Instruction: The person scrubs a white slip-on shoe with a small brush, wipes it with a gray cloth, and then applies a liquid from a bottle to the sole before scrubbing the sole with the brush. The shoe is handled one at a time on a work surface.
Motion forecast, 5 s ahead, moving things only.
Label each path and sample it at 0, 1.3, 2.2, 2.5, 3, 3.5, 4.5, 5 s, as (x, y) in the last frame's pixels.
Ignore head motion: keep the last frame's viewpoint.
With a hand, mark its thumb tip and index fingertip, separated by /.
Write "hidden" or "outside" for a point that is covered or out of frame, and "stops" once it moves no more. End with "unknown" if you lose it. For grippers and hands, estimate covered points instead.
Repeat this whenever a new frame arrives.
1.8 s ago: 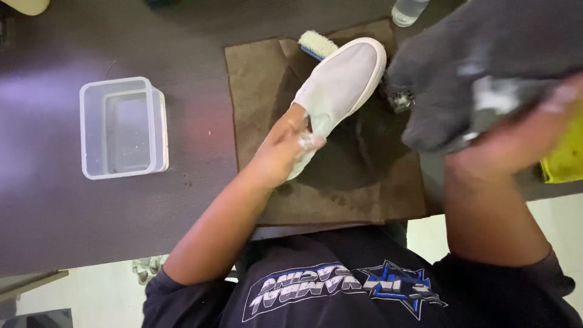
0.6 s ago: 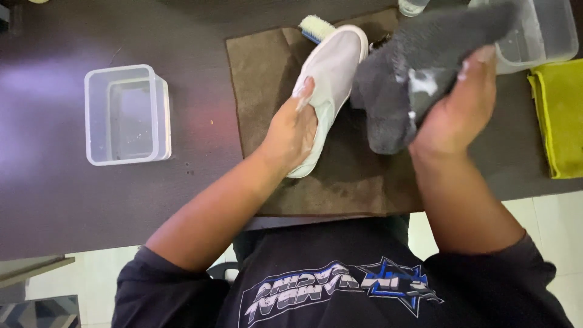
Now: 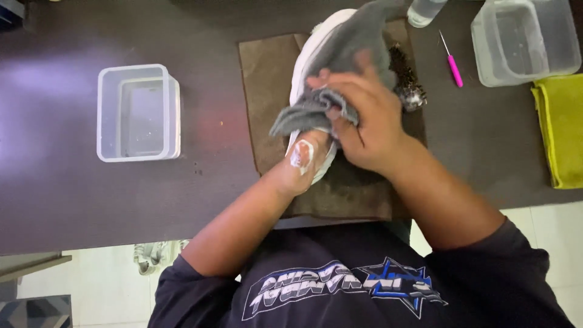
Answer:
white slip-on shoe: (305, 87) (292, 85) (288, 102) (283, 86) (311, 100) (292, 127) (309, 102) (322, 105)
gray cloth: (342, 73) (310, 134) (293, 80) (306, 134) (382, 77) (348, 101) (330, 115) (419, 95)
left hand: (305, 146)/(335, 91) (235, 137)/(306, 104) (224, 130)/(292, 72) (216, 131)/(284, 90) (356, 180)/(345, 100) (360, 198)/(366, 149) (362, 204)/(361, 145) (351, 205)/(344, 107)
right hand: (331, 110)/(318, 87) (324, 147)/(314, 114) (310, 118)/(298, 80) (320, 162)/(306, 137) (397, 127)/(408, 63) (320, 152)/(304, 132) (336, 151)/(310, 132) unknown

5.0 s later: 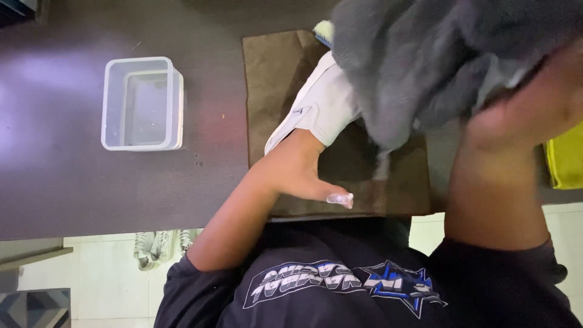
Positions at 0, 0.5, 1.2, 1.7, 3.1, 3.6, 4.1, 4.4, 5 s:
white slip-on shoe: (323, 102) (339, 98) (321, 76) (322, 85) (314, 108) (299, 103) (311, 108) (305, 106) (303, 102)
gray cloth: (433, 88) (528, 69) (346, 87) (400, 65) (490, 138) (505, 131) (479, 130) stops
left hand: (349, 202)/(345, 106) (350, 198)/(350, 105) (330, 206)/(340, 120) (301, 174)/(317, 98) (241, 96)/(316, 79) (225, 94)/(294, 70) (301, 109)/(314, 100) (303, 137)/(296, 123) (288, 158)/(276, 151)

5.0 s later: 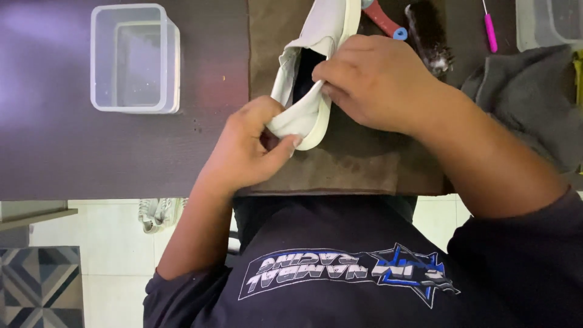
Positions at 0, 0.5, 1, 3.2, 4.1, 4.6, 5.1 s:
white slip-on shoe: (314, 68) (313, 95) (335, 74) (348, 96) (330, 123) (333, 117) (335, 117)
clear plastic bottle: outside outside outside hidden hidden (554, 30) (525, 36)
left hand: (294, 138)/(280, 129) (221, 136)/(220, 123) (254, 36)/(277, 21) (317, 42)/(301, 32) (299, 63)/(296, 40) (306, 60)/(303, 38) (308, 61)/(307, 36)
right hand: (325, 85)/(323, 78) (362, 73)/(362, 31) (369, 141)/(398, 111) unknown

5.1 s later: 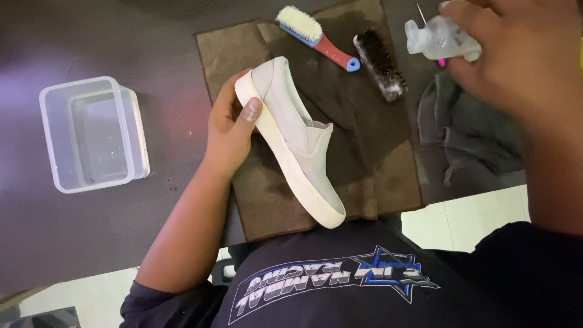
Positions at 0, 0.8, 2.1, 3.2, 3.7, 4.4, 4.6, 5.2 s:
clear plastic bottle: (448, 39) (433, 24) (434, 32) hidden hidden outside stops
right hand: (455, 56)/(448, 5) (443, 32)/outside (448, 52)/(432, 5) unknown

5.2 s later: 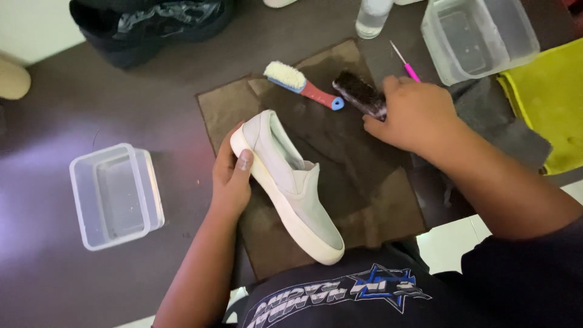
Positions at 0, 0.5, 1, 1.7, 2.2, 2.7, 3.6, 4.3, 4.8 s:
dark-bristled wooden brush: (363, 95) (470, 29) (475, 35) hidden hidden (527, 26) outside outside outside
left hand: (245, 151)/(241, 126) (249, 152)/(246, 127) (249, 154)/(247, 128) (249, 152)/(244, 126) (248, 150)/(244, 125) (255, 152)/(249, 127) (254, 153)/(253, 131) stops
right hand: (365, 118)/(392, 102) outside (470, 13)/(489, 25) unknown

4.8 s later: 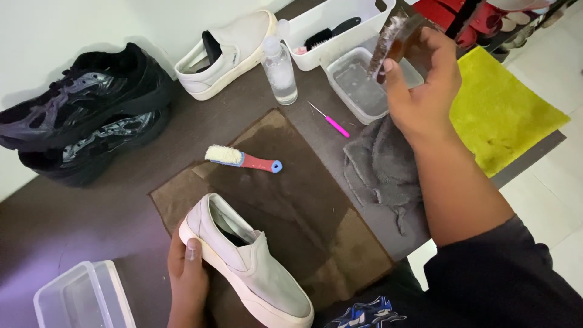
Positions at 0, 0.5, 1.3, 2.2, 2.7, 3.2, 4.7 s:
right hand: (388, 63)/(416, 34) (387, 64)/(417, 34) (386, 64)/(414, 35) (385, 65)/(412, 33) (397, 64)/(430, 33) (388, 67)/(410, 38) (391, 66)/(424, 34)

